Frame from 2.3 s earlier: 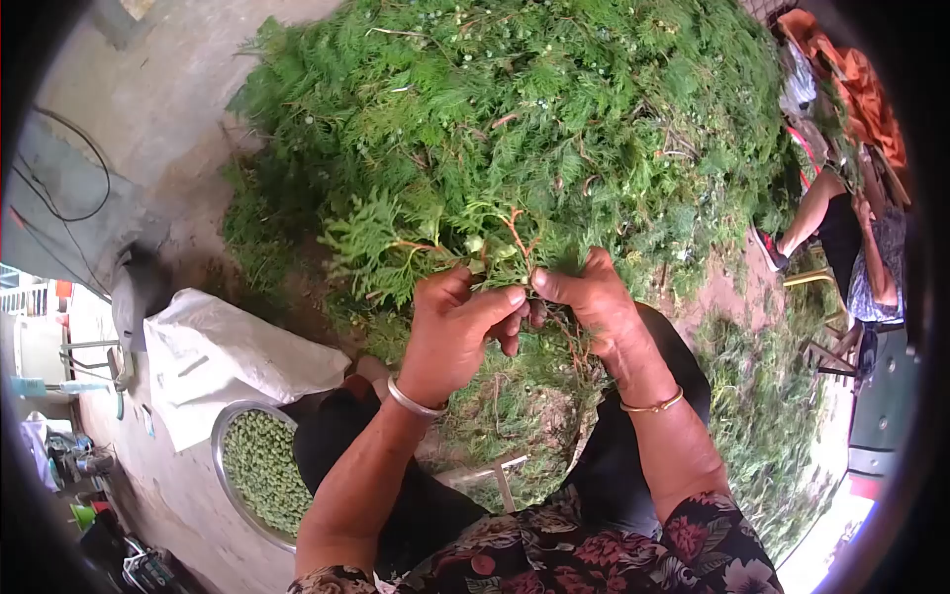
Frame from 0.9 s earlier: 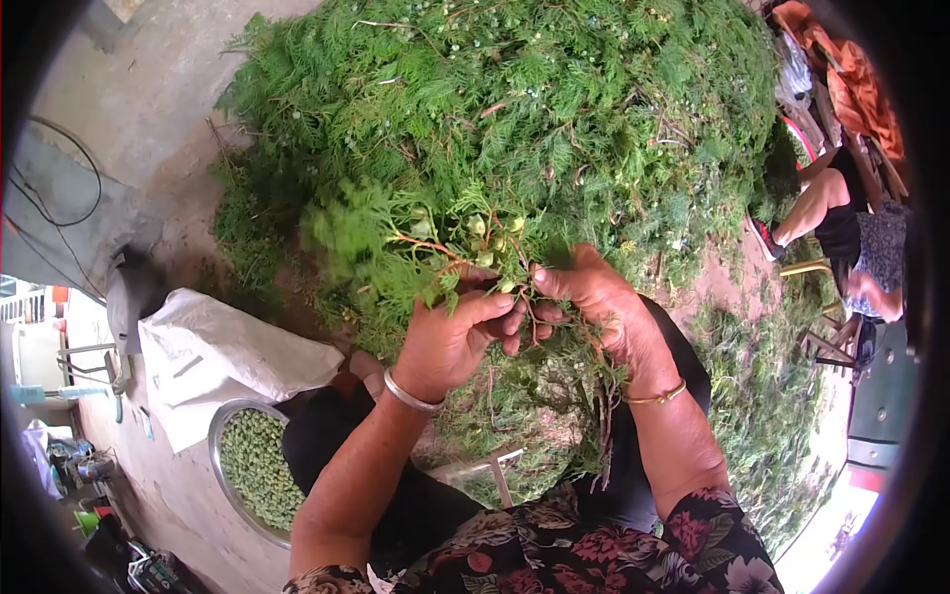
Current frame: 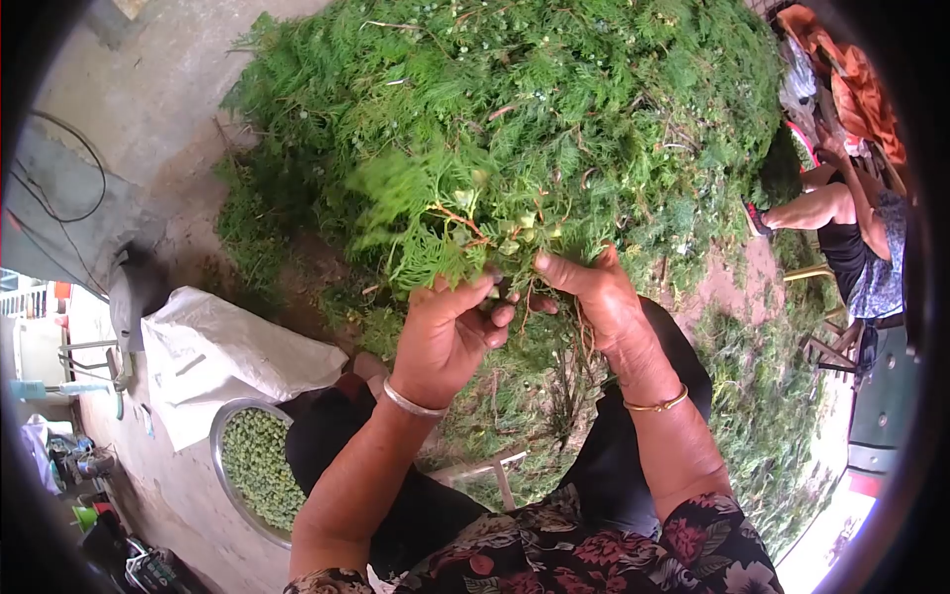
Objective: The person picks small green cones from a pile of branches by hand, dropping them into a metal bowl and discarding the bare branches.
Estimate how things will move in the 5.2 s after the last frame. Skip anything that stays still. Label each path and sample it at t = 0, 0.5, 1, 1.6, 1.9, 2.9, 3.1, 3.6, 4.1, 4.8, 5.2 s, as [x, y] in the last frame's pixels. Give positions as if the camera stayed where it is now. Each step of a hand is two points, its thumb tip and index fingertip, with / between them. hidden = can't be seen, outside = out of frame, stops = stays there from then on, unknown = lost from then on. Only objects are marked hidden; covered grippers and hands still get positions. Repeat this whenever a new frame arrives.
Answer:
green cypress branch: [508, 249] [496, 253] [504, 247] [504, 255] [500, 246] [495, 259] [488, 264] [487, 285] [501, 290] [484, 290] [527, 253]
handful of small green cones: hidden hidden hidden hidden [469, 299] [454, 316] [453, 315] hidden hidden [350, 306] [294, 286]
left hand: [479, 279]/[488, 264] [496, 276]/[484, 264] [515, 275]/[503, 243] [497, 270]/[498, 271] [458, 261]/[475, 276] [428, 251]/[475, 258] [440, 256]/[474, 261] [434, 291]/[426, 280] [387, 278]/[413, 278] [348, 260]/[357, 251] [264, 262]/[281, 258]
right hand: [533, 251]/[531, 252] [519, 281]/[524, 264] [527, 286]/[527, 281] [525, 282]/[523, 272] [534, 269]/[533, 254] [536, 279]/[566, 264] [526, 283]/[558, 270] [524, 296]/[553, 269] [542, 306]/[577, 270] [522, 313]/[551, 272] [537, 275]/[566, 241]

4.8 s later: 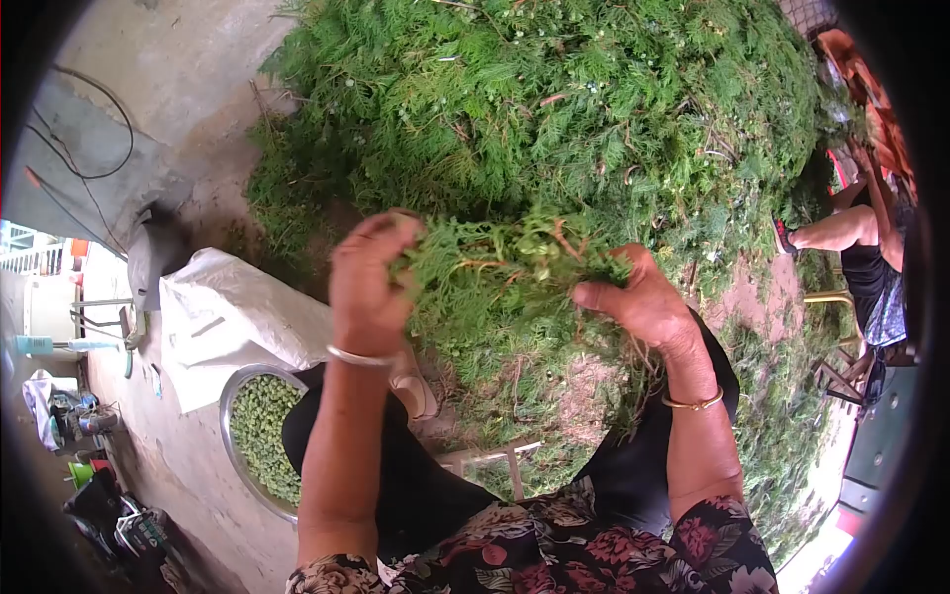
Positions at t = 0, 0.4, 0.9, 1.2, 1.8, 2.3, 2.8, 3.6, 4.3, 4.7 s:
green cypress branch: [534, 270] [579, 238] [518, 256] [510, 284] [526, 329] [525, 325] [524, 322] [573, 266] [576, 258] [620, 271]
handful of small green cones: [398, 273] [340, 247] hidden hidden hidden hidden hidden hidden hidden hidden
handful of small green cones: hidden hidden hidden hidden hidden hidden hidden [434, 298] [414, 268] [502, 330]
left hand: [402, 225]/[411, 218] [309, 220]/[329, 218] [205, 408]/[187, 398] [385, 405]/[391, 373] [504, 368]/[525, 311] [509, 337]/[504, 316] [499, 330]/[497, 315] [439, 252]/[444, 273] [403, 228]/[419, 223] [522, 288]/[534, 302]
right hand: [572, 296]/[600, 259] [590, 260]/[616, 231] [553, 286]/[582, 255] [542, 307]/[564, 265] [542, 345]/[557, 305] [537, 343]/[557, 306] [533, 337]/[552, 301] [606, 290]/[609, 259] [592, 278]/[589, 277] [671, 242]/[637, 264]

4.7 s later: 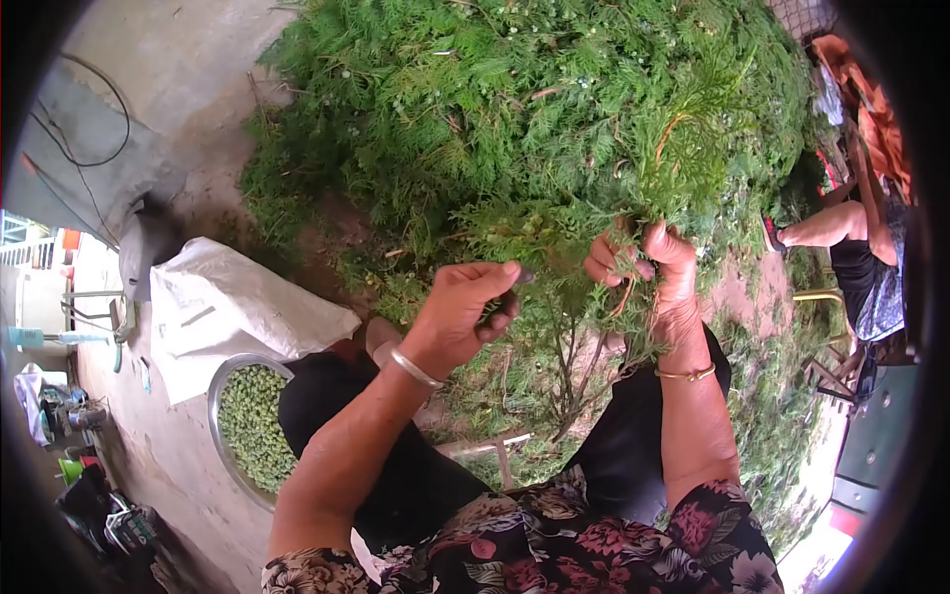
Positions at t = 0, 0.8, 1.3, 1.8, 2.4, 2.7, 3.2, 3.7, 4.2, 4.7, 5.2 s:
green cypress branch: [609, 245] [541, 230] [564, 234] [557, 258] [552, 264] [572, 258] [567, 262] [563, 265] [571, 259] [568, 265] [548, 270]
handful of small green cones: [493, 307] [475, 290] [464, 280] [446, 276] [421, 271] [408, 268] [425, 283] [442, 297] [459, 312] [460, 304] [457, 285]
left hand: [513, 266]/[524, 281] [518, 248]/[517, 234] [464, 237]/[473, 230] [520, 274]/[531, 257] [505, 280]/[503, 288] [416, 242]/[426, 238] [527, 284]/[529, 260] [527, 291]/[525, 298] [484, 272]/[485, 271] [484, 258]/[492, 254] [525, 291]/[532, 290]
right hand: [657, 215]/[625, 240] [545, 241]/[545, 227] [561, 254]/[559, 222] [554, 290]/[549, 246] [546, 295]/[543, 248] [569, 278]/[574, 218] [561, 288]/[558, 245] [557, 294]/[561, 251] [575, 292]/[575, 252] [564, 299]/[564, 259] [546, 306]/[548, 265]

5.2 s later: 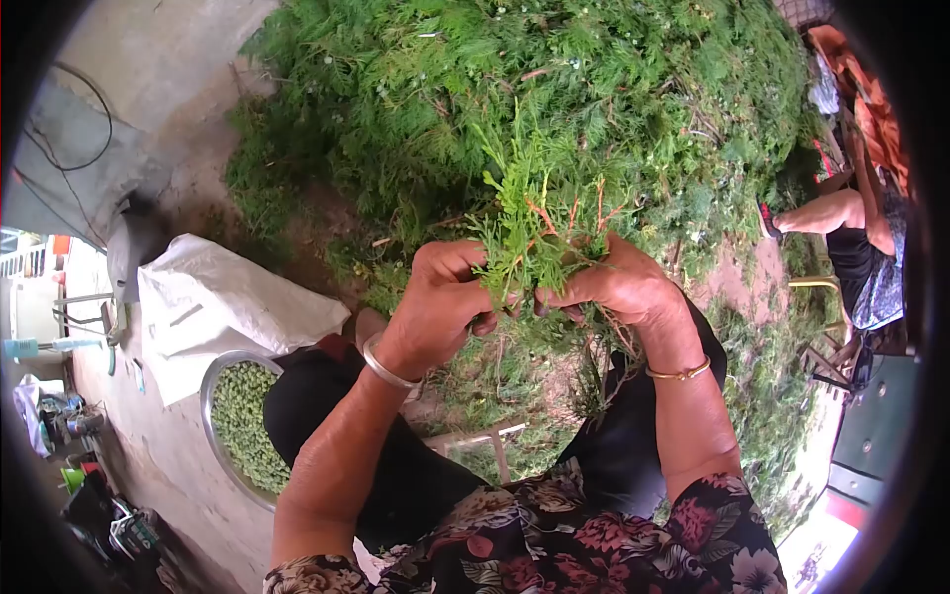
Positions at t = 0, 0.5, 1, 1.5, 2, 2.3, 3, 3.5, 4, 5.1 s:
green cypress branch: [542, 260] [570, 233] [617, 296] [564, 489] [585, 531] [627, 534] [531, 516] [468, 520] [456, 499] [433, 498]
handful of small green cones: [444, 278] [441, 258] [192, 384] hidden hidden hidden hidden hidden hidden hidden
left hand: [517, 283]/[525, 281] [456, 218]/[461, 227] [177, 373]/[180, 355] [197, 447]/[189, 437] [506, 472]/[498, 481] [537, 465]/[531, 472] [497, 523]/[493, 509] [444, 542]/[451, 537] [319, 592]/[323, 583] [430, 532]/[441, 531]
right hand: [541, 299]/[542, 254] [554, 280]/[558, 254] [632, 281]/[622, 248] [674, 519]/[653, 490] outside outside/[667, 593] [687, 529]/[746, 497] [474, 531]/[485, 528] [472, 508]/[484, 514] [436, 511]/[441, 502]

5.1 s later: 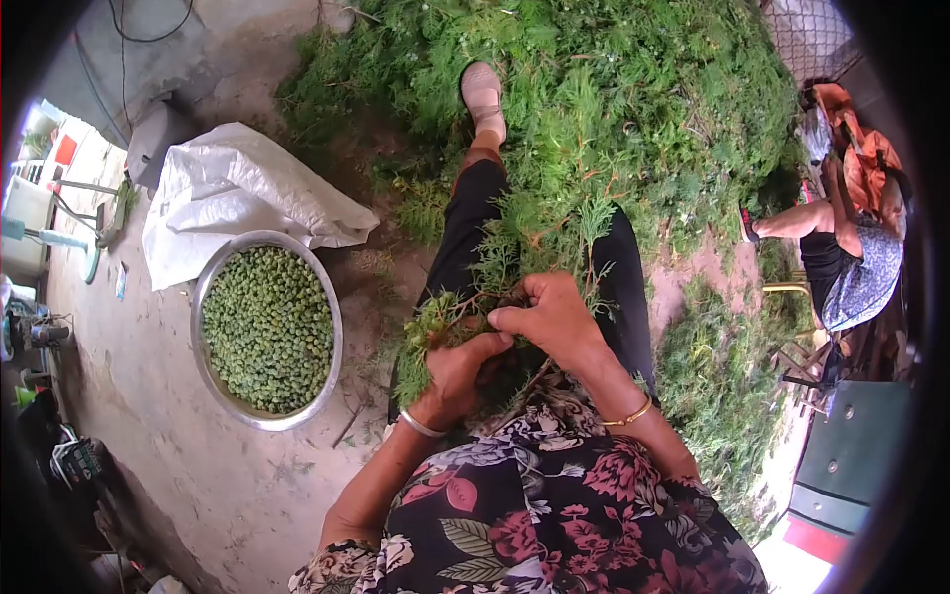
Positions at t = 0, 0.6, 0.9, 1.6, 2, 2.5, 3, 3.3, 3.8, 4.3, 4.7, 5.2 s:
green cypress branch: [505, 294] [493, 302] [506, 296] [516, 276] [526, 273] [505, 295] [503, 298] [502, 290] [504, 289] [513, 292] stops
left hand: [496, 336]/[505, 339] [492, 343]/[502, 337] [492, 345]/[500, 338] [527, 337]/[524, 332] [504, 357]/[510, 354] [435, 341]/[422, 320] [481, 330]/[468, 327] [491, 332]/[480, 327] [496, 335]/[493, 337] [482, 353]/[482, 354] [507, 330]/[495, 326] [499, 352]/[511, 351]
right hand: [502, 316]/[505, 310] [487, 331]/[488, 318] [498, 317]/[499, 311] [516, 298]/[540, 304] [530, 284]/[553, 298] [510, 305]/[539, 314] [506, 312]/[510, 310] [497, 306]/[536, 260] [490, 294]/[504, 318] [515, 270]/[521, 294] [495, 290]/[509, 310] [499, 304]/[515, 326]

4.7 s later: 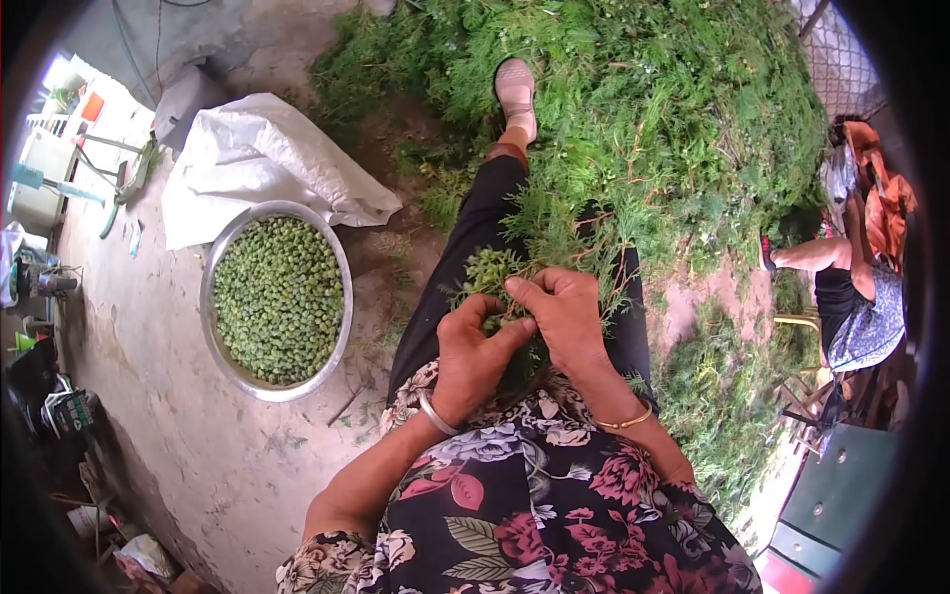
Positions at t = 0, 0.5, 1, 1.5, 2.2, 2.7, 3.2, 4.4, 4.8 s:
green cypress branch: [527, 279] [532, 282] [530, 288] [528, 293] [537, 299] [540, 298] [538, 299] [552, 302] [554, 296]
handful of small green cones: [487, 341] [495, 337] [504, 334] [485, 337] [456, 342] [486, 330] hidden hidden hidden
left hand: [521, 322]/[509, 316] [510, 342]/[522, 343] [512, 343]/[519, 335] [518, 340]/[515, 328] [471, 312]/[478, 305] [498, 295]/[507, 297] [513, 323]/[509, 328] [525, 299]/[525, 290] [534, 319]/[531, 309]
right hand: [514, 281]/[525, 302] [515, 295]/[529, 319] [522, 291]/[534, 315] [529, 289]/[540, 316] [542, 283]/[536, 295] [536, 313]/[524, 303] [526, 309]/[527, 314] [564, 310]/[545, 306] [540, 285]/[534, 293]

